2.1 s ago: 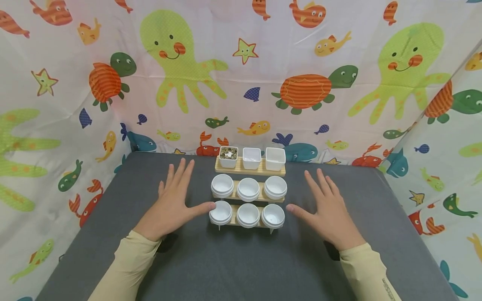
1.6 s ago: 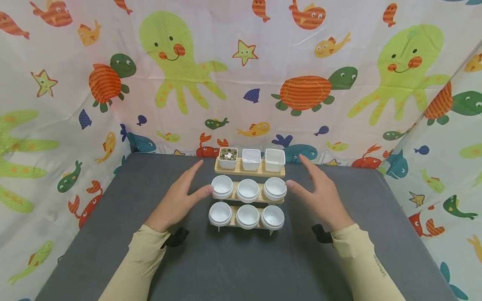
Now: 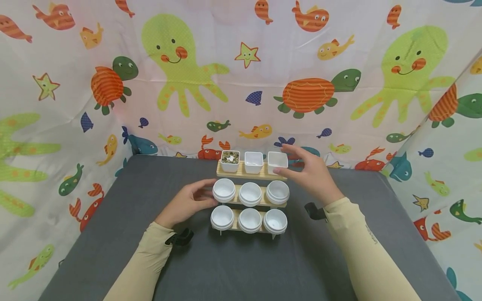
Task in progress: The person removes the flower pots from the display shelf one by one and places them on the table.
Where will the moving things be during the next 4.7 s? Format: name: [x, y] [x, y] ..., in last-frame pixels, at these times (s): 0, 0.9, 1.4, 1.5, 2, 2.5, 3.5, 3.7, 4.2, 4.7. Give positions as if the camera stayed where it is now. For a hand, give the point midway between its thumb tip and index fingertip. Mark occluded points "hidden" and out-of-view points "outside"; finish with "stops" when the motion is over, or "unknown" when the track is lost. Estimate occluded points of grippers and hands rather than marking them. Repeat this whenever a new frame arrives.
white square flower pot: [277, 162] [278, 162] [289, 164] [293, 166] [311, 184] [316, 199] [311, 200] stops
right hand: [279, 158] [278, 160] [288, 162] [292, 164] [310, 183] [314, 198] [309, 199] [309, 200] [309, 201] [308, 196]

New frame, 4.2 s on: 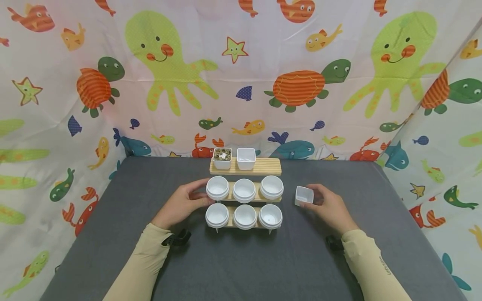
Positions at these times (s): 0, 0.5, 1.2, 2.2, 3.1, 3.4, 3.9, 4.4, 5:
white square flower pot: [246, 158] [246, 158] [246, 158] [246, 157] [255, 157] [270, 158] [301, 168] [322, 181] [329, 199]
right hand: [304, 195] [303, 190] [279, 156] [248, 156] [255, 158] [270, 158] [302, 168] [321, 181] [328, 198]

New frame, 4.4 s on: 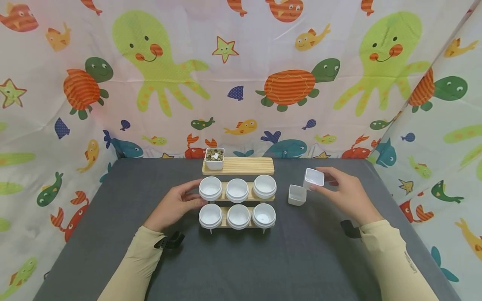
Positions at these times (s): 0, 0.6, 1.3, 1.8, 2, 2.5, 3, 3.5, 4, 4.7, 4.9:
white square flower pot: [314, 179] [321, 197] [317, 200] [315, 200] [315, 200] [309, 203] stops
right hand: [313, 179] [321, 196] [316, 200] [315, 200] [315, 200] [311, 186] [280, 157] [244, 145] [223, 151] [214, 157] [214, 157]

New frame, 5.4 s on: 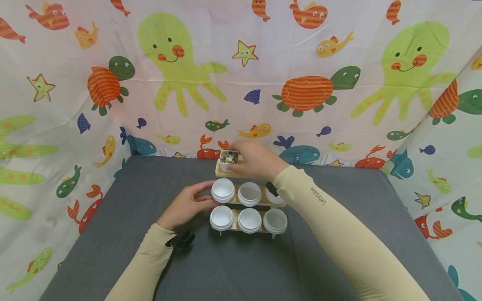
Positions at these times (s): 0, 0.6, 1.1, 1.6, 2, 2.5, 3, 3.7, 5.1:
white square pot with pebbles: [230, 159] [246, 157] [275, 157] [296, 164] [297, 177] [293, 188] [293, 193] [294, 195] [293, 197]
right hand: [229, 160] [245, 157] [275, 158] [296, 165] [296, 177] [292, 187] [290, 192] [290, 193] [296, 185]

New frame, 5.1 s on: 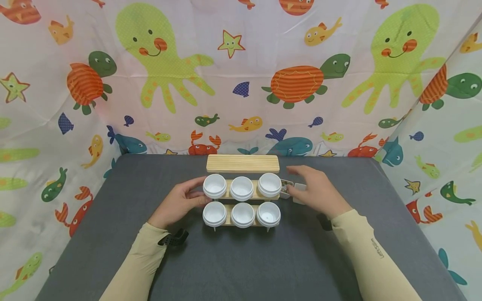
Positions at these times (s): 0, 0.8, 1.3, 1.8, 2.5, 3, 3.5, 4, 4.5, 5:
white round flower pot: [270, 185] [269, 186] [270, 186] [286, 190] [290, 213] [288, 212] [286, 213] [287, 214] stops
right hand: [288, 177] [269, 187] [271, 187] [286, 191] [290, 211] [289, 211] [287, 212] [288, 212] [286, 195] [248, 183]

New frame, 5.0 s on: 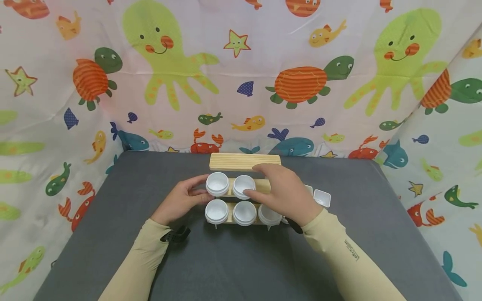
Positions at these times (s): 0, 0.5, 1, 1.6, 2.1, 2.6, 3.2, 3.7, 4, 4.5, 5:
white round flower pot: [244, 186] [244, 188] [246, 187] [283, 190] [311, 207] [311, 218] [311, 220] [310, 223] [307, 226] [307, 226] hidden
right hand: [251, 182] [241, 187] [243, 187] [281, 190] [309, 205] [309, 215] [308, 217] [307, 216] [305, 207] [274, 184] [235, 180]

